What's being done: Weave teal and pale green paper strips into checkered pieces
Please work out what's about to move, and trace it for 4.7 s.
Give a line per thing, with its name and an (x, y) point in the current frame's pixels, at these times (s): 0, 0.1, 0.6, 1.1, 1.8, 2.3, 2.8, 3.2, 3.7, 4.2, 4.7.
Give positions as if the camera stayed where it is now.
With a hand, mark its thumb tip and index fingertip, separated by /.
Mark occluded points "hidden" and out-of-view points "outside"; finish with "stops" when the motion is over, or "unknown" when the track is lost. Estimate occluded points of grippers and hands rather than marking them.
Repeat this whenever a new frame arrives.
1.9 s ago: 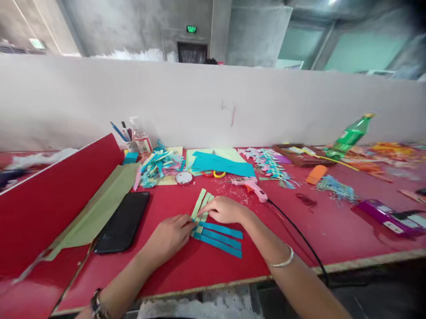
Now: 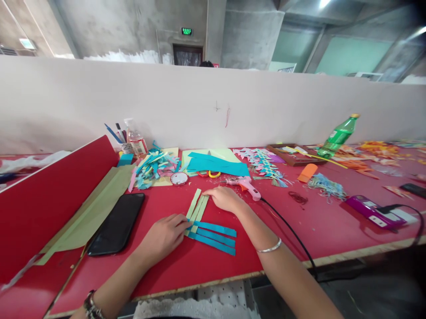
woven teal and pale green strip piece: (202, 227) (202, 227) (200, 224) (199, 226) (182, 203) (182, 191) (184, 195) (183, 192) (181, 191) stops
pink hot glue gun: (246, 186) (246, 186) (246, 186) (246, 186) (246, 186) (246, 186) (247, 187) (265, 184) (275, 190) stops
left hand: (182, 231)/(193, 225) (183, 231)/(194, 226) (192, 228)/(187, 216) (192, 230)/(188, 204) (179, 203)/(181, 202) (176, 187)/(176, 188) (178, 191)/(176, 197) (175, 189)/(173, 195) stops
right hand: (215, 196)/(203, 194) (214, 196)/(202, 194) (212, 193)/(203, 187) (210, 191)/(203, 187) (212, 187)/(205, 184) (217, 185)/(214, 188) (251, 191)/(257, 190) (268, 189)/(269, 190) (282, 191)/(284, 189) (207, 171)/(207, 171) (209, 169)/(211, 166)

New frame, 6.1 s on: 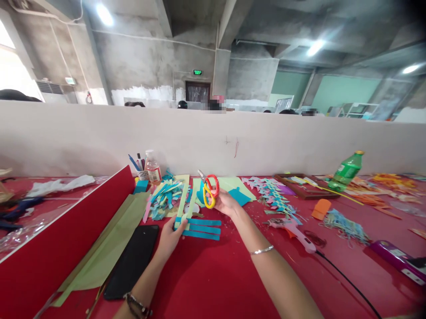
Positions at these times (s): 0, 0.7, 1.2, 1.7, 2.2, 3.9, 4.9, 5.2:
woven teal and pale green strip piece: (190, 222) (194, 225) (190, 206) (192, 186) (190, 183) (198, 210) (205, 204) (207, 202)
scissors with red and yellow handles: (209, 189) (256, 234) (249, 225) (228, 227) (224, 239) (239, 240) stops
teal paper sheet: (232, 198) (224, 205) stops
left hand: (187, 220)/(186, 221) (192, 223)/(191, 220) (190, 204)/(191, 200) (192, 183)/(191, 186) (188, 179)/(186, 183) (197, 202)/(201, 196) (205, 191)/(199, 200) (203, 188)/(203, 191)
right hand: (209, 190)/(209, 193) (264, 252)/(266, 246) (240, 228)/(243, 226) (221, 229)/(229, 227) (218, 229)/(225, 232) unknown

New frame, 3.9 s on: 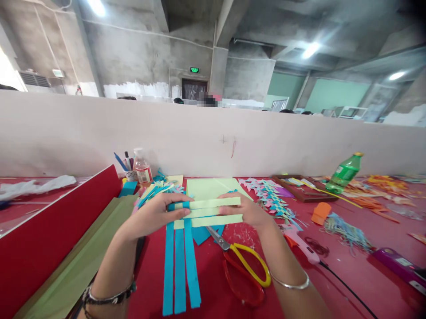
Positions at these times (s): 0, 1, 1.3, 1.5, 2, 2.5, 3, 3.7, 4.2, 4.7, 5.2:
woven teal and pale green strip piece: (189, 222) (198, 213) (200, 211) (201, 213) (201, 208) (199, 226) (180, 219) (180, 223) (180, 222) (180, 222) (179, 226)
scissors with red and yellow handles: (234, 259) (234, 259) (234, 259) (234, 259) (234, 259) (235, 256) (240, 234) (224, 229) (222, 236) (223, 240) (222, 241)
left hand: (189, 212)/(194, 203) (198, 197)/(192, 207) (196, 194)/(197, 196) (202, 202)/(204, 197) (197, 199)/(197, 200) (197, 215)/(196, 216) (175, 213)/(173, 214) (178, 223)/(170, 206) (176, 223)/(175, 224) (174, 222)/(172, 227) (176, 224)/(175, 227)

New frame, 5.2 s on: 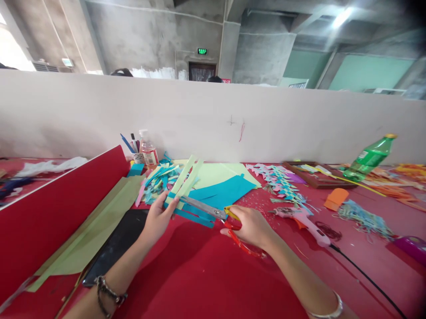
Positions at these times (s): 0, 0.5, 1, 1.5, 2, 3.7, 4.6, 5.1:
woven teal and pale green strip piece: (182, 200) (182, 202) (184, 203) (184, 204) (184, 203) (177, 195) (168, 190) (169, 195)
scissors with red and yellow handles: (225, 217) (225, 218) (225, 218) (226, 218) (226, 218) (235, 207) (227, 214) (226, 217)
right hand: (222, 231)/(224, 212) (222, 231)/(224, 215) (222, 231)/(226, 219) (223, 230)/(229, 223) (224, 230)/(233, 226) (232, 211)/(229, 215) (224, 221)/(228, 211) (222, 227)/(225, 213)

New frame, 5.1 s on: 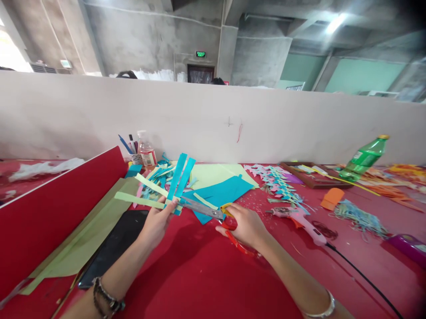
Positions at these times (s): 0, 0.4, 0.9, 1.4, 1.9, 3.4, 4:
scissors with red and yellow handles: (223, 217) (223, 219) (223, 219) (222, 219) (223, 220) (223, 219) (220, 232)
teal strip offcut: hidden hidden hidden hidden hidden (192, 178) (210, 192)
left hand: (177, 200)/(177, 197) (178, 201)/(178, 199) (180, 202)/(181, 202) (178, 201)/(179, 201) (178, 201)/(179, 203) (171, 200)/(169, 199) (176, 206)/(179, 209)
right hand: (219, 227)/(222, 213) (219, 228)/(221, 215) (218, 229)/(225, 221) (218, 229)/(227, 223) (218, 230)/(229, 226) (220, 229)/(232, 224) (223, 239)/(222, 228)

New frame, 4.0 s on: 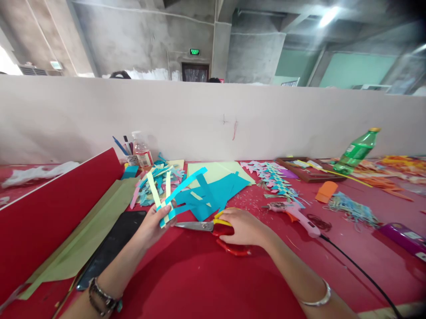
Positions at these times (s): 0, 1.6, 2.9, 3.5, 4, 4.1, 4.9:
woven teal and pale green strip piece: (167, 202) (192, 249) (174, 245) (187, 253) (206, 236) (205, 229) (210, 232)
scissors with red and yellow handles: (217, 229) (230, 247) stops
teal strip offcut: (206, 190) (202, 200) hidden hidden hidden hidden hidden
left hand: (172, 205)/(175, 208) (192, 256)/(201, 249) (164, 249)/(170, 256) (187, 259)/(191, 257) (201, 236)/(199, 234) (199, 224)/(195, 226) (203, 219)/(196, 234)
right hand: (220, 235)/(219, 225) (205, 202)/(205, 204) (158, 164)/(161, 155) (177, 171)/(166, 176) (220, 216)/(221, 227) (227, 212)/(228, 223) (222, 224)/(225, 236)

